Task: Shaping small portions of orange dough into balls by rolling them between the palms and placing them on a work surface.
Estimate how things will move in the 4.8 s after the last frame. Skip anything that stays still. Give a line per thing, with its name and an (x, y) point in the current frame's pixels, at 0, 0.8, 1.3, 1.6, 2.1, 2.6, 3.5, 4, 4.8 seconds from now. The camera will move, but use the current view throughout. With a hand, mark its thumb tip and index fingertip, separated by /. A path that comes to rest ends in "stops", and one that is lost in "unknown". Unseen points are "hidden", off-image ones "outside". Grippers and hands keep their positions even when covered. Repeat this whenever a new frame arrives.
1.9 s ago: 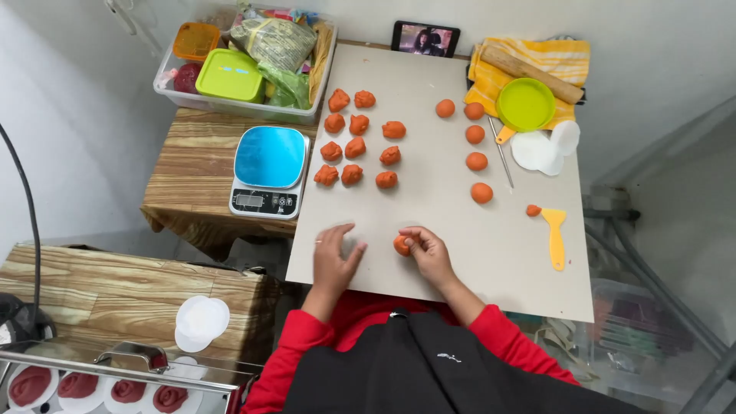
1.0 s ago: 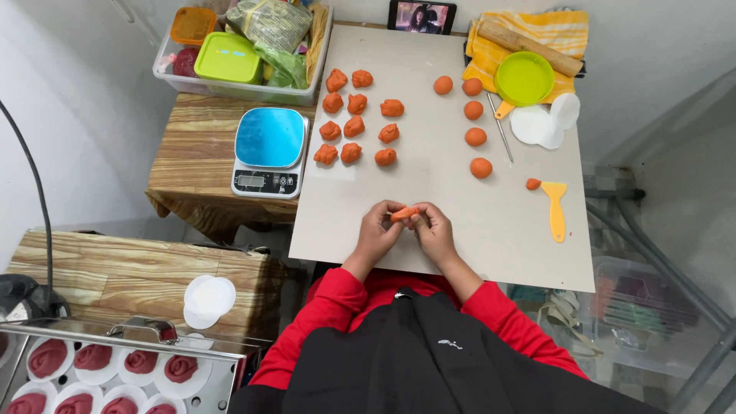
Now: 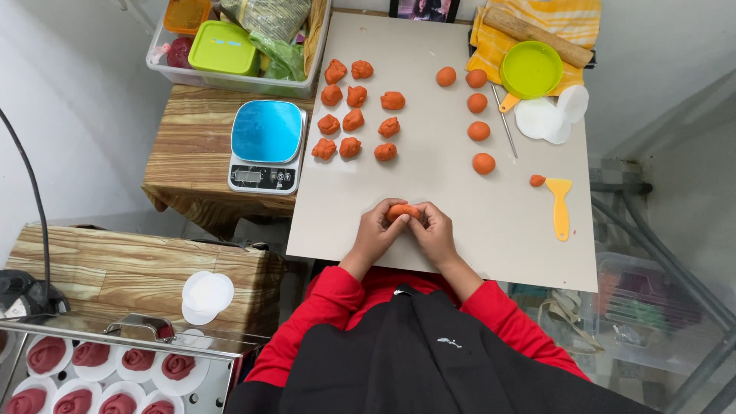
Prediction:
left hand: (403, 214)/(405, 201) (406, 231)/(414, 202) (403, 220)/(408, 199) (395, 211)/(402, 190) (413, 224)/(415, 195) (394, 216)/(408, 195) (389, 206)/(401, 200) (415, 229)/(414, 202) (394, 222)/(412, 202)
right hand: (404, 215)/(409, 214) (393, 219)/(400, 201) (403, 217)/(399, 208) (391, 229)/(401, 197) (407, 213)/(406, 215) (393, 223)/(402, 201) (399, 222)/(394, 210) (408, 208)/(408, 220) (407, 213)/(396, 206)

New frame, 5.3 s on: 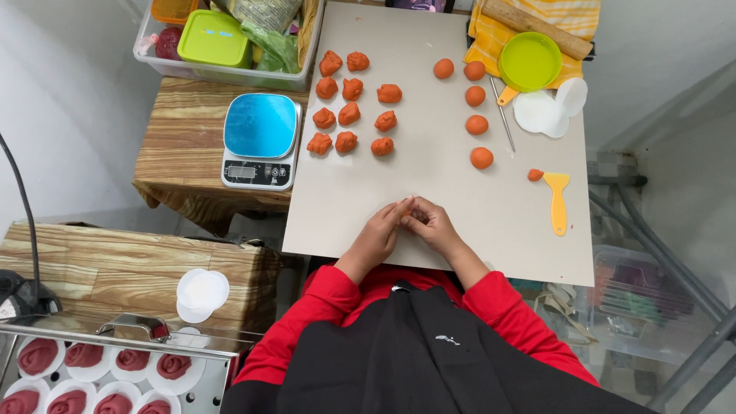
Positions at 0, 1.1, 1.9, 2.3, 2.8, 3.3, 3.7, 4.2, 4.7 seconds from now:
orange dough ball: hidden (405, 217) (406, 212) (405, 216) (409, 218) (428, 221) (443, 223) (461, 225) hidden
left hand: (397, 220)/(414, 197) (393, 228)/(383, 183) (393, 212)/(387, 182) (398, 207)/(401, 215) (400, 211)/(412, 211) (385, 220)/(388, 230) (390, 219)/(392, 231) (401, 217)/(393, 239) (398, 210)/(398, 225)
right hand: (398, 218)/(398, 213) (395, 222)/(398, 206) (420, 216)/(405, 188) (402, 221)/(399, 203) (399, 228)/(405, 196) (428, 236)/(450, 241) (401, 180)/(425, 179) (443, 223)/(457, 220) (409, 181)/(433, 190)

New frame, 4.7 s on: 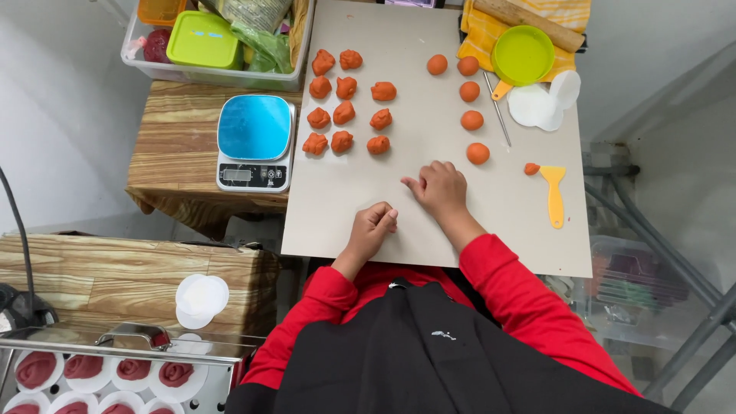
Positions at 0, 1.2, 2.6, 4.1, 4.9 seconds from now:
right hand: (404, 180)/(428, 187) (401, 182)/(418, 200) (412, 220)/(422, 224) (404, 217)/(426, 217) (437, 225)/(463, 240)

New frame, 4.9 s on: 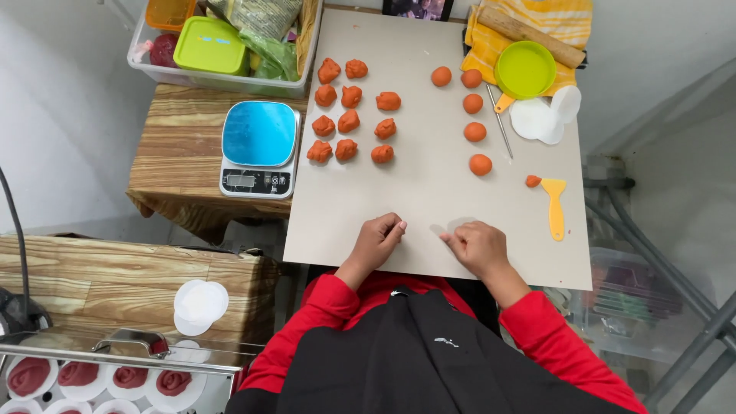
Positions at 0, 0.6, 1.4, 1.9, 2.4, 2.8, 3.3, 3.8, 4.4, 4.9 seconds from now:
right hand: (441, 234)/(467, 250) (395, 182)/(414, 188) (416, 220)/(438, 223) (405, 170)/(419, 188) (418, 222)/(438, 225) (422, 171)/(422, 193) (429, 235)/(452, 239) (401, 156)/(417, 168) (417, 225)/(438, 225) (411, 207)/(416, 199)

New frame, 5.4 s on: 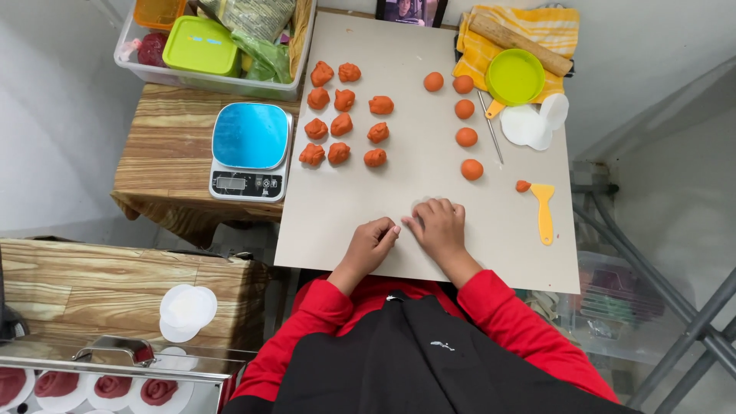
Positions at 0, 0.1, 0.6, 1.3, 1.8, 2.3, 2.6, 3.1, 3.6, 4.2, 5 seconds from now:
orange dough ball: hidden hidden (460, 232) (437, 214) (422, 202) (407, 212) (418, 193) (434, 171) (432, 104) stops
right hand: (404, 219)/(417, 217) (398, 206)/(413, 208) (448, 227)/(456, 218) (398, 166)/(412, 176) (412, 197)/(423, 198) (391, 212)/(397, 207) (398, 190)/(411, 185) (427, 183)/(436, 155) (428, 112)/(435, 93) (381, 114)/(367, 107) (375, 107)/(376, 112)

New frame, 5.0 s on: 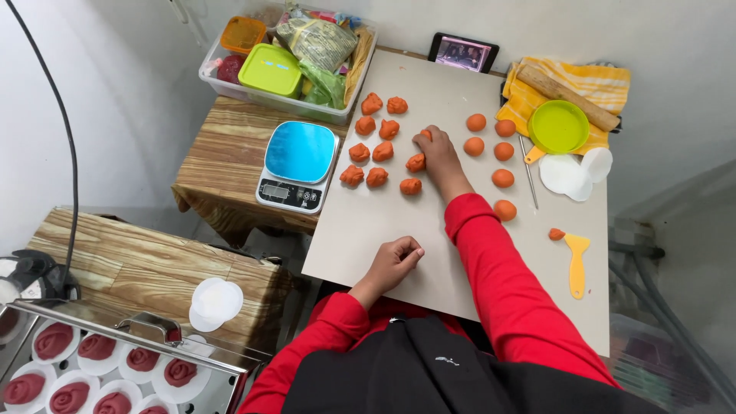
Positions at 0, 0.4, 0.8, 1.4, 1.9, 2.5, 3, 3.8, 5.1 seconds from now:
lumpy orange dough portion: (425, 136) (439, 169) (426, 244) (419, 250) (433, 245) (425, 244) (423, 244) (435, 248) (430, 258)
left hand: (420, 251)/(421, 258) (418, 246)/(421, 246) (430, 248)/(428, 234) (414, 241)/(419, 232) (423, 257)/(430, 234) (420, 252)/(422, 227) (413, 247)/(419, 225) (424, 259)/(430, 231) (434, 262)/(431, 251)
right hand: (419, 139)/(418, 144) (436, 175)/(441, 158) (421, 244)/(420, 234) (419, 260)/(422, 231) (427, 243)/(429, 236) (421, 253)/(421, 231) (426, 249)/(418, 233) (432, 244)/(429, 237) (434, 254)/(418, 231)

